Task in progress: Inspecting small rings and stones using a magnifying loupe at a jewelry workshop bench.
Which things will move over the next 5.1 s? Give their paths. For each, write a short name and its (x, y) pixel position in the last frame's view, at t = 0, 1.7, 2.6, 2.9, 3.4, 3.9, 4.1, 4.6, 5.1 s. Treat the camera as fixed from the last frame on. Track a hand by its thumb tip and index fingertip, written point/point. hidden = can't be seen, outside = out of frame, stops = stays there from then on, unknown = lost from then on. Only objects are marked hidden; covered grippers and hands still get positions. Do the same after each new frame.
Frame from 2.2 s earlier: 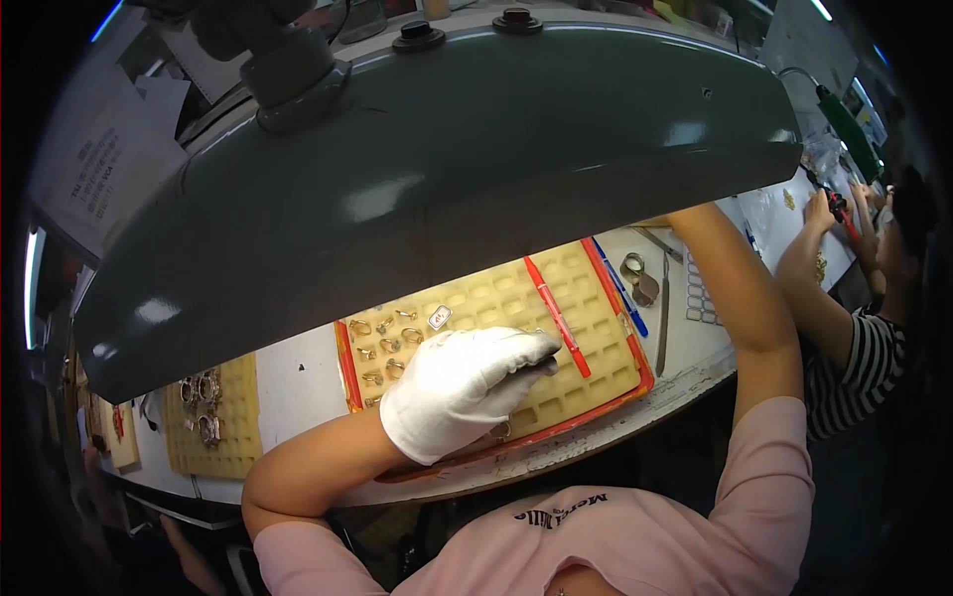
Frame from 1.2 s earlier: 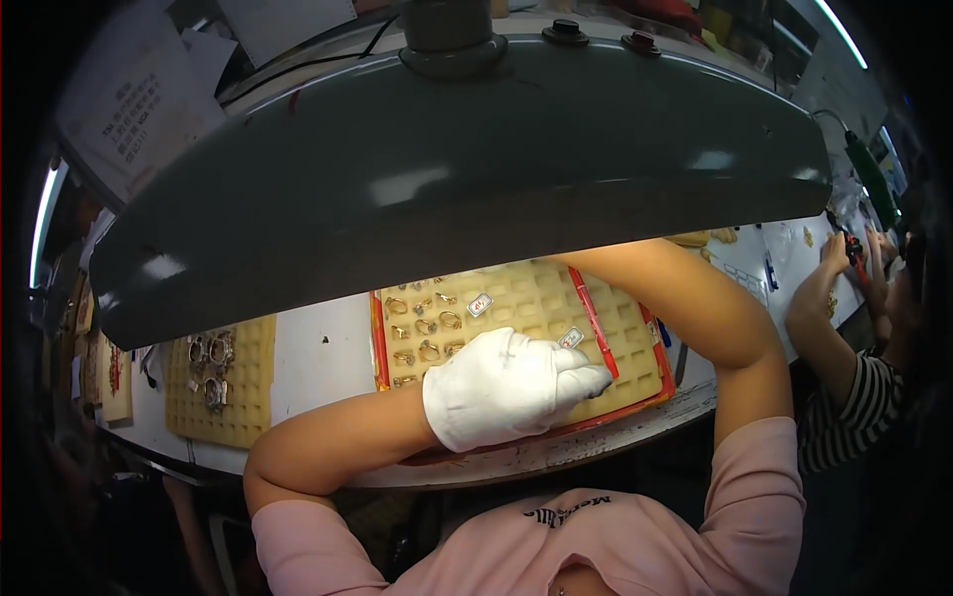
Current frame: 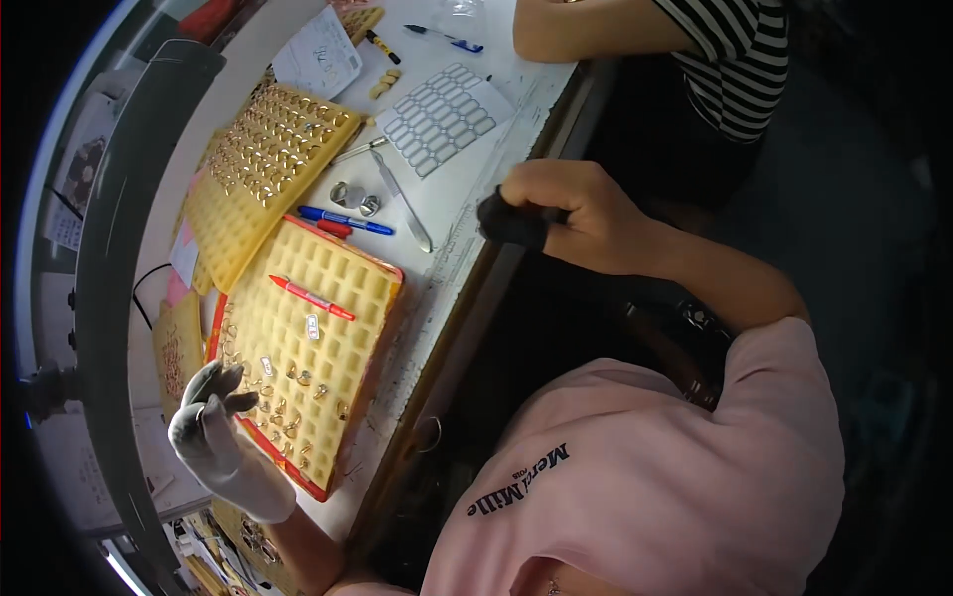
gold ring with clear stone: hidden hidden (258, 331) (272, 325) (285, 321) (290, 324) (292, 322) (282, 325) (292, 325)
left hand: (209, 405)/(209, 396) (425, 489)/(415, 489) (269, 330)/(265, 327) (280, 333)/(287, 325) (293, 335)/(299, 329) (301, 335)/(299, 333) (304, 334)/(304, 330) (291, 332)/(304, 328) (310, 350)/(292, 343)
right hand: (531, 226)/(507, 210) (624, 287)/(634, 287) (281, 295)/(253, 308) (288, 301)/(268, 303) (296, 299)/(282, 302) (300, 304)/(288, 302) (299, 307)/(289, 305) (298, 303)/(282, 304) (303, 309)/(294, 321)

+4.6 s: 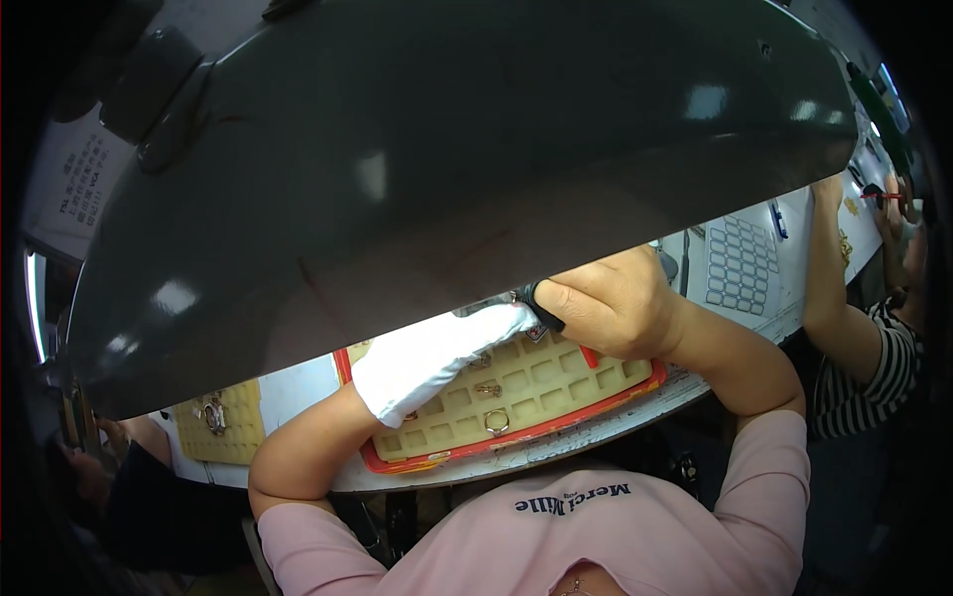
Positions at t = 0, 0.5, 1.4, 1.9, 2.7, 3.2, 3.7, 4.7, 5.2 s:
left hand: (525, 319)/(522, 314) (515, 344)/(505, 323) (539, 324)/(529, 293) (507, 298)/(512, 309) (514, 294)/(526, 296) (523, 312)/(525, 293) (512, 294)/(515, 292) (506, 290)/(514, 308) (502, 306)/(511, 301)
right hand: (557, 300)/(549, 289) (547, 303)/(527, 304) (540, 299)/(533, 254) (558, 306)/(538, 288) (547, 301)/(535, 278) (543, 290)/(540, 277) (546, 297)/(542, 277) (554, 298)/(542, 280) (544, 304)/(542, 261)

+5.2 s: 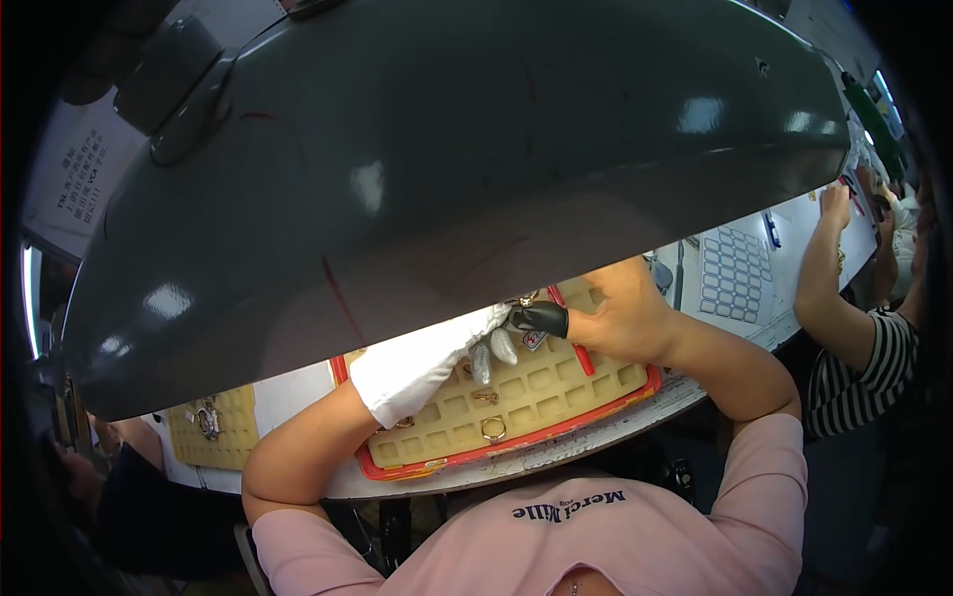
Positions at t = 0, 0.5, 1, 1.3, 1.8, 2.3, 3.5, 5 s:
left hand: (498, 314)/(506, 310) (495, 329)/(496, 312) (520, 336)/(512, 319) (529, 332)/(516, 317) (510, 312)/(506, 297) (482, 289)/(481, 289) (461, 280)/(468, 279) (513, 307)/(524, 307)
right hand: (539, 312)/(537, 269) (533, 318)/(539, 286) (551, 305)/(542, 294) (541, 307)/(535, 301) (539, 292)/(544, 295) (526, 314)/(509, 285) (522, 307)/(506, 285) (537, 319)/(526, 273)

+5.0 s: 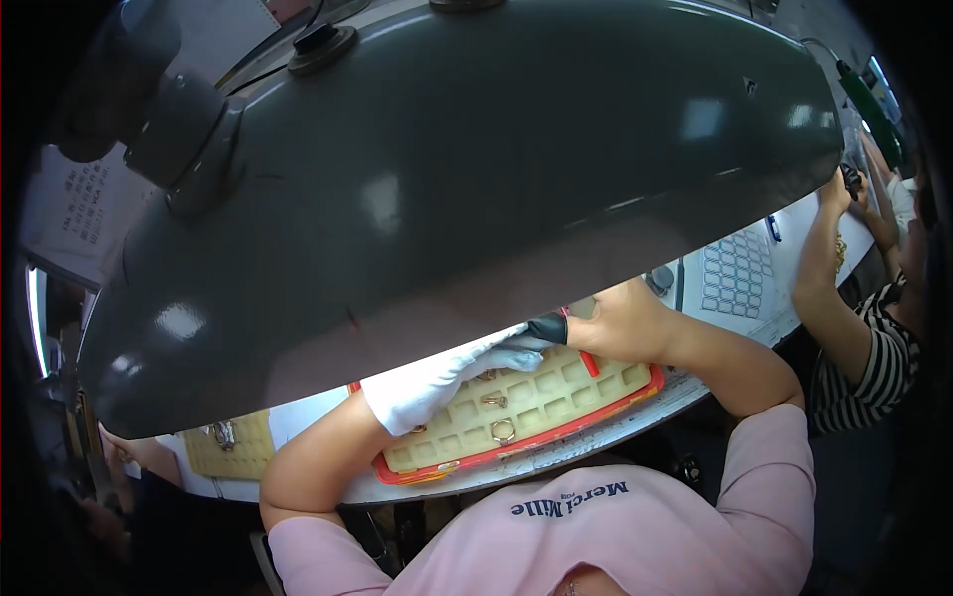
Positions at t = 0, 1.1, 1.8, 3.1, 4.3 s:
right hand: (541, 325)/(530, 281) (541, 318)/(531, 305) (545, 316)/(538, 311) stops

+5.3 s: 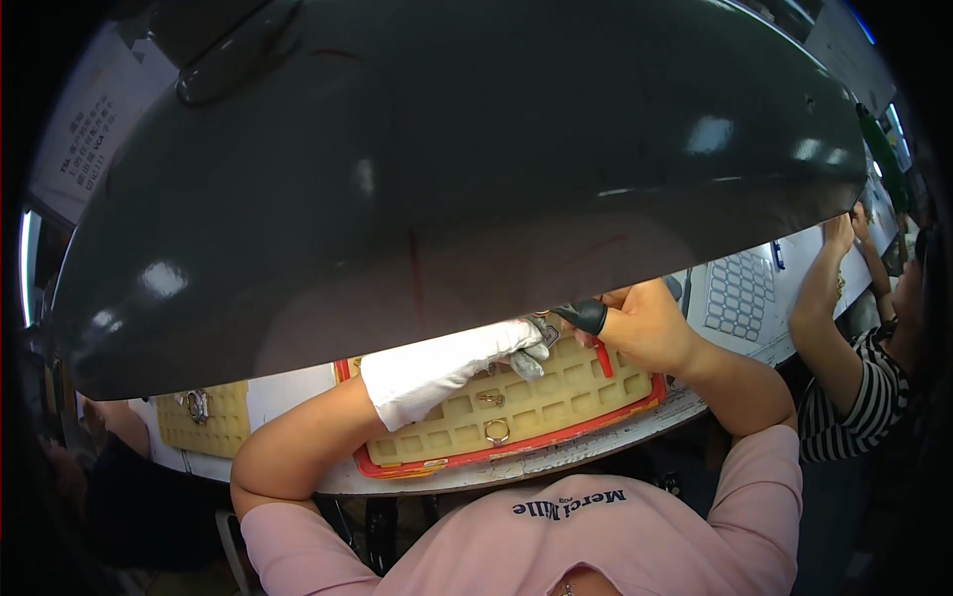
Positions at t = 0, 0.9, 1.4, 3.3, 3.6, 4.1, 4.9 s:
left hand: (543, 333)/(537, 316) (534, 315)/(530, 324) (533, 328)/(538, 325) (545, 338)/(539, 321) (516, 334)/(513, 317) (521, 338)/(517, 308) (510, 334)/(509, 314)
right hand: (565, 317)/(554, 307) (560, 322)/(563, 309) (570, 314)/(552, 301) (564, 314)/(546, 312) (564, 320)/(559, 309) (587, 312)/(577, 305) (580, 313)/(573, 299)

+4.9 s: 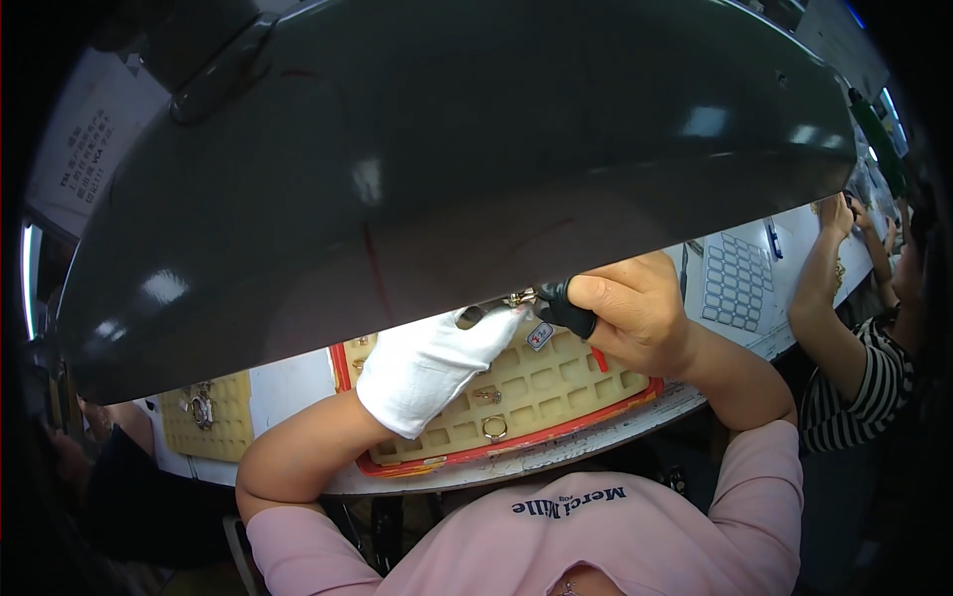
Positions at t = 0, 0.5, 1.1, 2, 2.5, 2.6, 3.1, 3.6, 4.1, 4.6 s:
gold ring with clear stone: (521, 298) (526, 299) (529, 298) (524, 308) (525, 308) (521, 298) (533, 314) (534, 329) stops
folding metal magnifying loupe: hidden hidden hidden hidden hidden hidden (655, 264) (642, 307) (594, 366) (592, 366)
left hand: (505, 331)/(503, 312) (503, 332)/(506, 317) (504, 327)/(504, 312) (497, 323)/(506, 307) (492, 323)/(503, 310) (487, 322)/(500, 314) (518, 329)/(521, 310) (514, 345)/(531, 326) (507, 351)/(529, 328) (494, 347)/(531, 329)
right hand: (574, 308)/(566, 295) (577, 307)/(572, 295) (572, 307)/(570, 296) (582, 295)/(570, 287) (585, 294)/(571, 284) (599, 285)/(588, 267) (675, 285)/(676, 266) (629, 325)/(651, 304) (586, 377)/(605, 353) (584, 385)/(608, 366)

